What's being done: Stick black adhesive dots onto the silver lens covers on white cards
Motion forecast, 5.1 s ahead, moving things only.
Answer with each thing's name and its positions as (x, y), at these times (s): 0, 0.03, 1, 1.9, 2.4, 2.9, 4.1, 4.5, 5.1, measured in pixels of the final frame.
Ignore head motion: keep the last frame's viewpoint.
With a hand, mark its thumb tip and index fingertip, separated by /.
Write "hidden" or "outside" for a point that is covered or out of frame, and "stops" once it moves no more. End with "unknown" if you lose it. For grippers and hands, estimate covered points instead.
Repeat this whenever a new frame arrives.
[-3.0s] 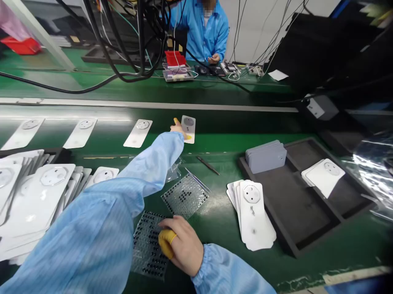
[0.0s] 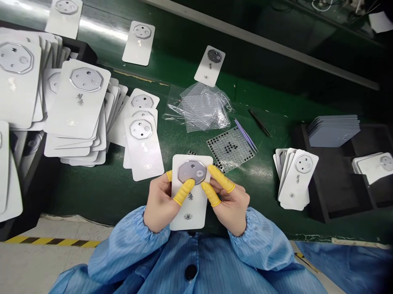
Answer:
white card with silver lens cover: (190, 193) (190, 191) (177, 198) (148, 171) (149, 181) (144, 180) (117, 122) (120, 113) (120, 113)
white card with silver lens cover: (210, 65) (210, 65) (210, 65) (210, 65) (210, 65) (210, 65) (210, 65) (245, 74) hidden
clear sheet of black adhesive dots: (192, 154) (192, 154) (192, 154) (192, 154) (192, 154) (192, 154) (192, 154) (192, 154) (187, 181)
left hand: (199, 188)/(194, 179) (199, 189)/(195, 178) (191, 187)/(188, 177) (164, 158)/(164, 145) (159, 167)/(163, 146) unknown
right hand: (204, 188)/(207, 172) (205, 188)/(208, 172) (198, 191)/(203, 176) (161, 151)/(165, 112) (160, 163)/(152, 136) (165, 161)/(157, 150) (147, 134)/(140, 110) (240, 72)/(248, 70) (180, 196)/(184, 174)

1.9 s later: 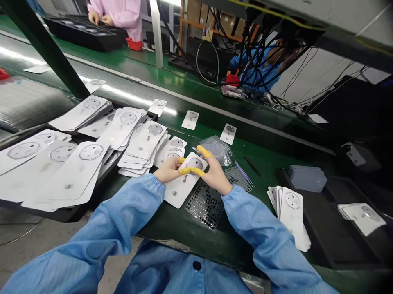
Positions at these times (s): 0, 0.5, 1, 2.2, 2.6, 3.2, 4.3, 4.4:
white card with silver lens cover: (185, 180) (181, 189) (176, 190) (169, 151) (180, 146) stops
white card with silver lens cover: (228, 133) (228, 133) (228, 133) (228, 133) (239, 136) hidden (192, 203) (192, 202)
left hand: (197, 172)/(193, 167) (188, 182)/(189, 171) unknown
right hand: (193, 170)/(198, 149) (187, 180)/(185, 162) (188, 182)/(184, 173) (181, 161)/(181, 147) (238, 135)/(242, 135) (198, 208)/(203, 191) (210, 199)/(205, 191) (210, 199)/(206, 190)

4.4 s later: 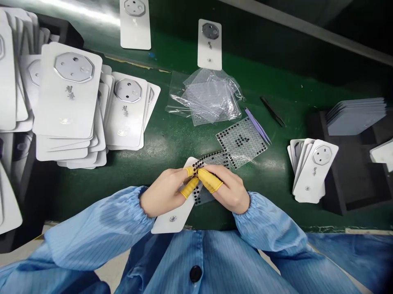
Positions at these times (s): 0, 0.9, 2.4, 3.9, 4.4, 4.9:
white card with silver lens cover: (178, 203) hidden (174, 195) (177, 192) (181, 199) (184, 193)
clear sheet of black adhesive dots: (208, 175) (207, 184) (209, 197) stops
right hand: (208, 180)/(200, 171) (214, 175)/(209, 172) (204, 174)/(209, 146) (208, 167)/(217, 146) (196, 174)/(205, 142) (203, 169)/(208, 141)

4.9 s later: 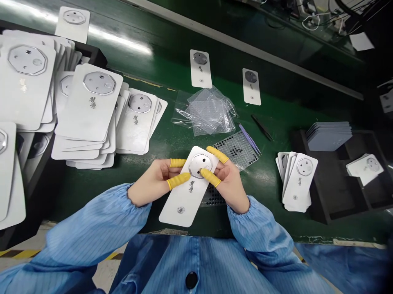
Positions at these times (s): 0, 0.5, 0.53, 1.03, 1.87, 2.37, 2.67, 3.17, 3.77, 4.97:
white card with silver lens cover: (189, 186) (192, 191) (192, 191) (186, 186) (128, 175) (188, 214) (188, 215) (179, 204) (131, 180) (205, 207)
clear sheet of black adhesive dots: (213, 194) (213, 194) (213, 194) (213, 194) (206, 180) (202, 195) (201, 197) (196, 186) (196, 184) (187, 168)
left hand: (195, 176)/(197, 169) (198, 192)/(202, 182) (197, 192)/(202, 181) (200, 182)/(196, 171) (135, 167)/(129, 148) (203, 199)/(202, 196) (200, 201)/(201, 200) (181, 187)/(189, 186) (135, 168)/(107, 132) (204, 207)/(209, 196)
right hand: (202, 173)/(207, 149) (196, 178)/(202, 157) (197, 177)/(203, 158) (202, 175)/(206, 150) (207, 199)/(202, 190) (212, 199)/(207, 193) (209, 200)/(199, 193) (201, 183)/(196, 179) (211, 176)/(207, 173) (215, 213)/(204, 192)

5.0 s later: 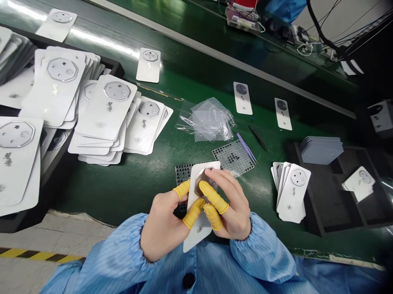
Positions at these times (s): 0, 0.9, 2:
white card with silver lens cover: (200, 204) (206, 205) (238, 240)
left hand: (199, 205)/(204, 195) (214, 193)/(212, 186) (250, 221)/(240, 209)
right hand: (209, 209)/(200, 189) (218, 182)/(228, 159) (257, 221)/(263, 194)

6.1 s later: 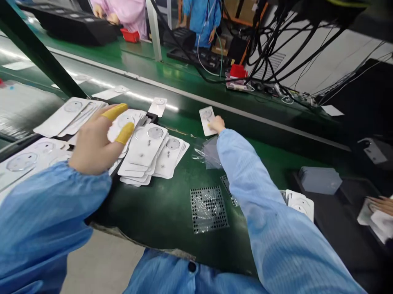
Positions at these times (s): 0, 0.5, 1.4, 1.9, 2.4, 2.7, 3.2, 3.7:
white card with silver lens cover: (208, 121) (182, 160) (195, 204) (191, 209) (197, 207) (201, 205) (200, 203) (199, 206)
clear sheet of black adhesive dots: (209, 209) (209, 209) (216, 201) (214, 209) (213, 206) (214, 215) stops
left hand: (136, 129)/(126, 107) (188, 162)/(188, 148) (210, 198)/(209, 202) (191, 209)/(196, 212) unknown
right hand: (208, 119)/(210, 118) (199, 209)/(203, 188) (215, 206)/(211, 199) (204, 208)/(202, 207) (215, 200)/(213, 198) (214, 202)/(211, 192) (207, 208)/(206, 198) (206, 211)/(203, 196)

